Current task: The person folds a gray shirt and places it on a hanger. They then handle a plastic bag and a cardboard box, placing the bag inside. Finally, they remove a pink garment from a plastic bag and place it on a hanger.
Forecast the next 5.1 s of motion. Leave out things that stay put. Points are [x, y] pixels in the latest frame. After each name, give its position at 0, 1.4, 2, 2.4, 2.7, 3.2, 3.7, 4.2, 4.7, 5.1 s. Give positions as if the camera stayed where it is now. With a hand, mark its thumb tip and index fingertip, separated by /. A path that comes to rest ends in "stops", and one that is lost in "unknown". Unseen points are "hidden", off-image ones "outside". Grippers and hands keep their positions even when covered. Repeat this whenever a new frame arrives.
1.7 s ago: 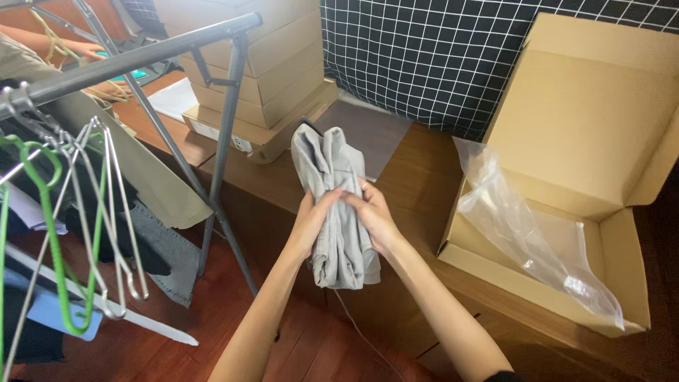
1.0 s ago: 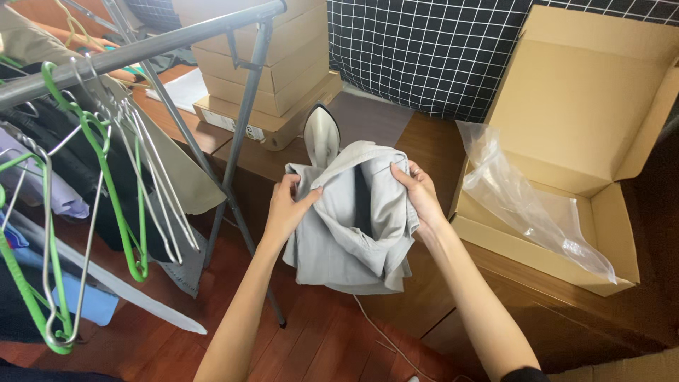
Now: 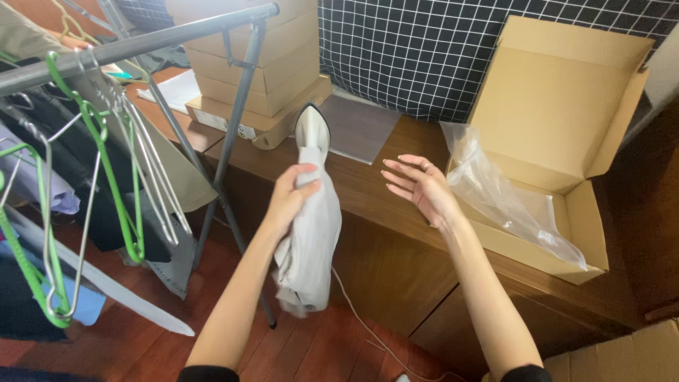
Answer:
gray button-up shirt: [311, 233] [303, 233] [333, 242] [297, 260] [282, 282] [289, 273] [318, 278] [336, 272] [327, 270] [334, 268]
left hand: [320, 185]/[315, 168] [253, 178]/[242, 166] [311, 207]/[305, 198] [316, 194]/[312, 196] [289, 173]/[301, 185] [261, 175]/[260, 177] [280, 190]/[285, 193] [296, 177]/[302, 182] [341, 190]/[337, 179] [300, 202]/[303, 178]
right hand: [402, 168]/[403, 160] [354, 174]/[351, 172] [346, 165]/[342, 163] [319, 200]/[321, 179] [294, 228]/[303, 182] [292, 206]/[295, 208] [318, 197]/[320, 199] [387, 190]/[390, 185] [340, 210]/[343, 188] [351, 204]/[340, 208]

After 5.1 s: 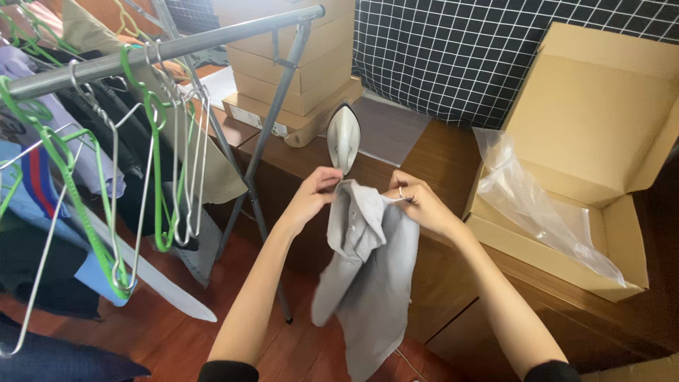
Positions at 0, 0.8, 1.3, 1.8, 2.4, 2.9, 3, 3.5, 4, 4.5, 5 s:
gray button-up shirt: [369, 265] [382, 252] [364, 243] [331, 241] [267, 310] [242, 312] [238, 307] [211, 316] [230, 291] [277, 280] [322, 268]
silver wire hanger: [198, 154] [198, 154] [198, 154] [198, 154] [215, 131] [211, 129] [210, 122] [195, 123] [217, 90] [315, 146] [386, 147]
left hand: [339, 199]/[343, 175] [360, 201]/[355, 211] [332, 222]/[333, 209] [282, 215]/[274, 211] [176, 305]/[172, 328] [122, 306]/[120, 329] [119, 297]/[118, 321] [94, 303]/[91, 325] [94, 290]/[96, 308] [214, 225]/[211, 239] [286, 201]/[282, 213]
right hand: [389, 203]/[379, 207] [434, 194]/[432, 181] [406, 169]/[405, 164] [338, 170]/[330, 164] [234, 171]/[228, 170] [187, 172]/[193, 173] [186, 166]/[194, 176] [173, 181]/[175, 184] [197, 147]/[198, 143] [333, 154]/[327, 153] [409, 154]/[402, 150]

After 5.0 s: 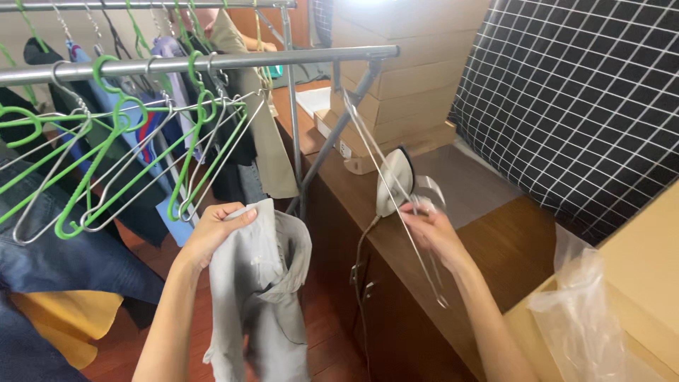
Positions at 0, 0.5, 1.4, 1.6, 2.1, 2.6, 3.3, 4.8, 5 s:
gray button-up shirt: [258, 292] [290, 295] [305, 313] [316, 304] [325, 292] [350, 278] [292, 271] [351, 297] [352, 293]
silver wire hanger: [401, 202] [390, 204] [348, 230] [324, 213] [317, 220] [319, 197] [332, 200] [331, 218] [345, 212]
left hand: [256, 214]/[248, 223] [291, 216]/[285, 227] [297, 233]/[291, 245] [273, 227]/[272, 237] [266, 195]/[263, 213] [287, 223]/[287, 230] [225, 157]/[267, 177] [305, 217]/[291, 216] [327, 214]/[312, 206]
right hand: [405, 218]/[403, 211] [424, 179]/[426, 208] [358, 194]/[376, 220] [355, 196]/[366, 213] [336, 191]/[344, 226] [351, 163]/[356, 206] [365, 191]/[362, 187] [328, 183]/[311, 191] [337, 182]/[327, 189]

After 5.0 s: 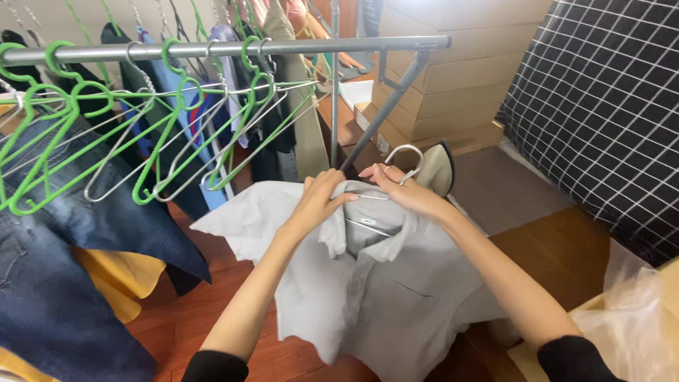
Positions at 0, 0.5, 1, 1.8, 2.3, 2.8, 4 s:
gray button-up shirt: [377, 281] [380, 271] [380, 237] [353, 164] [604, 222] stops
silver wire hanger: [377, 199] [381, 193] [387, 148] [371, 81] [367, 64] [367, 64] hidden
left hand: [359, 201]/[345, 192] [368, 196]/[353, 185] [347, 129]/[332, 121] [302, 87]/[304, 93] [295, 86]/[301, 91] [398, 122]/[404, 131] [618, 323]/[602, 304]
right hand: [372, 168]/[361, 176] [386, 188]/[389, 184] [397, 169]/[400, 172] [361, 94]/[370, 107] [388, 93]/[392, 104] [496, 202]/[483, 212] outside

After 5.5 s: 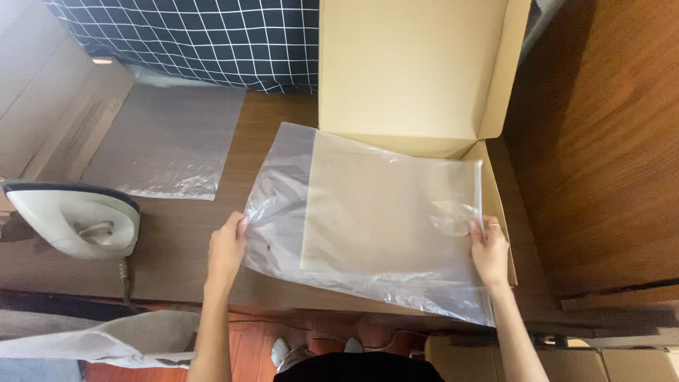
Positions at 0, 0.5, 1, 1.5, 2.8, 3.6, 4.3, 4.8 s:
clear plastic zip bag: [366, 223] [373, 219] [389, 228] [392, 247] hidden hidden hidden hidden
left hand: [244, 224]/[248, 227] [244, 218]/[235, 225] [262, 198]/[260, 199] [262, 185]/[268, 188] outside outside outside outside
right hand: [471, 226]/[475, 220] [483, 224]/[483, 221] [506, 226]/[500, 221] [498, 236]/[501, 224] outside outside outside outside

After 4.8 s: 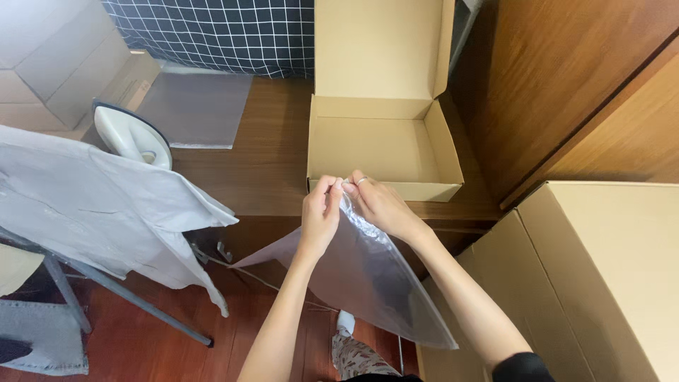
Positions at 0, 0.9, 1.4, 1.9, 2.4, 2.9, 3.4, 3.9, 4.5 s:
clear plastic zip bag: [361, 265] [358, 255] [325, 230] [326, 196] [339, 134] [324, 104] [252, 63] [218, 95] [218, 106]
left hand: [339, 186]/[344, 193] [338, 172]/[338, 185] [239, 159]/[251, 171] [282, 118]/[292, 129] [320, 101]/[320, 91] [270, 78]/[271, 79] [238, 29]/outside [220, 103]/[205, 97] [233, 142]/[222, 127]
right hand: [348, 191]/[353, 195] [351, 195]/[356, 197] [419, 210]/[422, 209] [348, 173]/[352, 141] [370, 72]/[367, 75] [379, 56]/[380, 58] [291, 69]/[293, 71] [258, 107]/[261, 111] [279, 81]/[294, 70]

